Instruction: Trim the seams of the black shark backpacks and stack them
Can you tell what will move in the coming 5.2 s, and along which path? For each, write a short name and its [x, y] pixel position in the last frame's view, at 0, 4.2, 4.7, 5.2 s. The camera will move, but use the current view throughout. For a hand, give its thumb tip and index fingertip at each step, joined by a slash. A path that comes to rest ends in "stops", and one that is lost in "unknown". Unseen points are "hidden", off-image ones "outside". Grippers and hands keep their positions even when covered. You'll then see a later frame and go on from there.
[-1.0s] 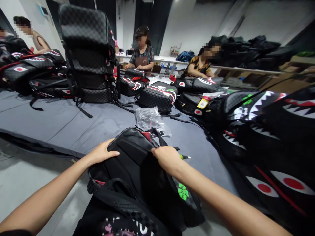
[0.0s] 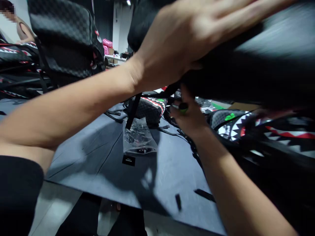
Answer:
black shark backpack: [236, 56] [149, 104] stops
black shark backpack: hidden hidden outside [127, 218]

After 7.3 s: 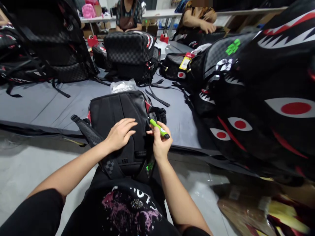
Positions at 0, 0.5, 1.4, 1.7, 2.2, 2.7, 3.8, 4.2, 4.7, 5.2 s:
black shark backpack: [121, 128] [123, 124] [122, 122] [122, 123] [121, 123] [121, 122] [125, 129] [116, 132] [136, 155] [134, 152]
green pen-shaped trimming tool: [159, 128] [163, 135] [162, 128] [160, 127] [161, 127] [161, 128] [159, 129] [169, 144] [157, 141] [159, 141]
left hand: [134, 130]/[137, 124] [144, 129]/[144, 121] [144, 127]/[145, 124] [144, 127]/[144, 124] [144, 127]/[144, 123] [145, 127]/[144, 123] [141, 125]/[141, 121] [135, 136]/[131, 130] [134, 138]/[138, 132] [118, 135]/[110, 127]
right hand: [156, 127]/[157, 123] [156, 126]/[157, 127] [154, 122]/[154, 126] [153, 121]/[154, 126] [153, 121]/[153, 126] [153, 121]/[153, 126] [151, 123]/[152, 127] [158, 141]/[161, 124] [147, 136]/[147, 127] [151, 137]/[151, 130]

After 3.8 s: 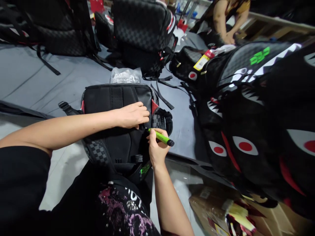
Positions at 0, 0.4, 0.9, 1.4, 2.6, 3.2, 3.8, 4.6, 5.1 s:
black shark backpack: [121, 128] [111, 144] [130, 162] [129, 159] [127, 158] [125, 153] [126, 149] [127, 151] [125, 152]
green pen-shaped trimming tool: [160, 137] [191, 189] [158, 153] [158, 151] [142, 149] [144, 122] [143, 118] [137, 130] [136, 130]
left hand: [140, 126]/[141, 122] [135, 150]/[131, 141] [131, 142]/[136, 135] [112, 137]/[103, 126] [129, 125]/[144, 105] [128, 124]/[137, 97] [126, 126]/[139, 99] [125, 120]/[136, 101] [126, 119]/[136, 102]
right hand: [153, 129]/[153, 132] [174, 179]/[183, 156] [147, 145]/[150, 135] [150, 144]/[152, 136] [134, 143]/[133, 133] [134, 124]/[142, 111] [136, 128]/[142, 109] [133, 132]/[133, 128] [133, 132]/[128, 127]

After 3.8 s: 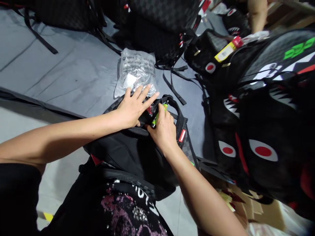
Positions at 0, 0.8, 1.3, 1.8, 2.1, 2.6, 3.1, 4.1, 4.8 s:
green pen-shaped trimming tool: [158, 115] [156, 129] [153, 129] [152, 129] [151, 130] [153, 130] [151, 131] [148, 130] [139, 129]
left hand: [138, 122]/[158, 93] [138, 116]/[153, 94] [139, 114]/[153, 95] [139, 113]/[153, 95] [139, 115]/[153, 95] [140, 113]/[153, 95] [140, 114]/[153, 95] [139, 115]/[152, 95] [122, 122]/[145, 88]
right hand: [148, 125]/[159, 103] [152, 132]/[150, 127] [149, 131]/[143, 125] [148, 131]/[140, 125] [148, 131]/[141, 125] [148, 132]/[142, 125] [148, 132]/[142, 124] [147, 132]/[142, 124] [137, 131]/[132, 123]

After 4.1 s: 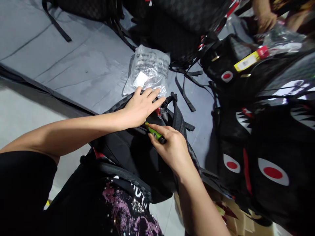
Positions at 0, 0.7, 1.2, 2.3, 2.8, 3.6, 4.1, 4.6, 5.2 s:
black shark backpack: [140, 152] [144, 155] [149, 154] [147, 154] [145, 151] stops
green pen-shaped trimming tool: [155, 133] [146, 131] [148, 130] [136, 130] [130, 125] stops
left hand: [147, 115]/[164, 97] [129, 121]/[158, 89] [128, 111]/[159, 92] [116, 108]/[142, 87] [119, 108]/[143, 87] stops
right hand: [153, 135]/[149, 126] [144, 132]/[140, 124] [144, 131]/[142, 123] [133, 130]/[129, 122] [127, 127]/[124, 118] stops

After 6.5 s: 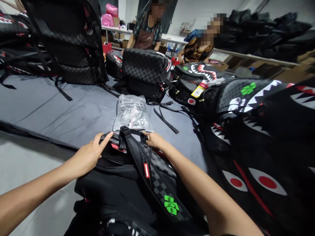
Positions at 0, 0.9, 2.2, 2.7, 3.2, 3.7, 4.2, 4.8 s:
black shark backpack: [135, 184] [129, 168] [140, 196] [139, 194] [142, 189] [145, 195] hidden [155, 25]
green pen-shaped trimming tool: hidden [158, 129] hidden [163, 165] [151, 155] hidden hidden hidden
left hand: [96, 151]/[112, 132] [97, 147]/[110, 133] [120, 150]/[138, 131] [117, 166]/[115, 140] [117, 165]/[111, 138] [127, 170]/[127, 149] unknown
right hand: [148, 139]/[142, 131] [142, 130]/[143, 128] [145, 165]/[138, 161] [137, 163]/[132, 164] [125, 157]/[121, 154] [166, 182]/[161, 182] [277, 192]/[232, 151] [184, 155]/[174, 149]

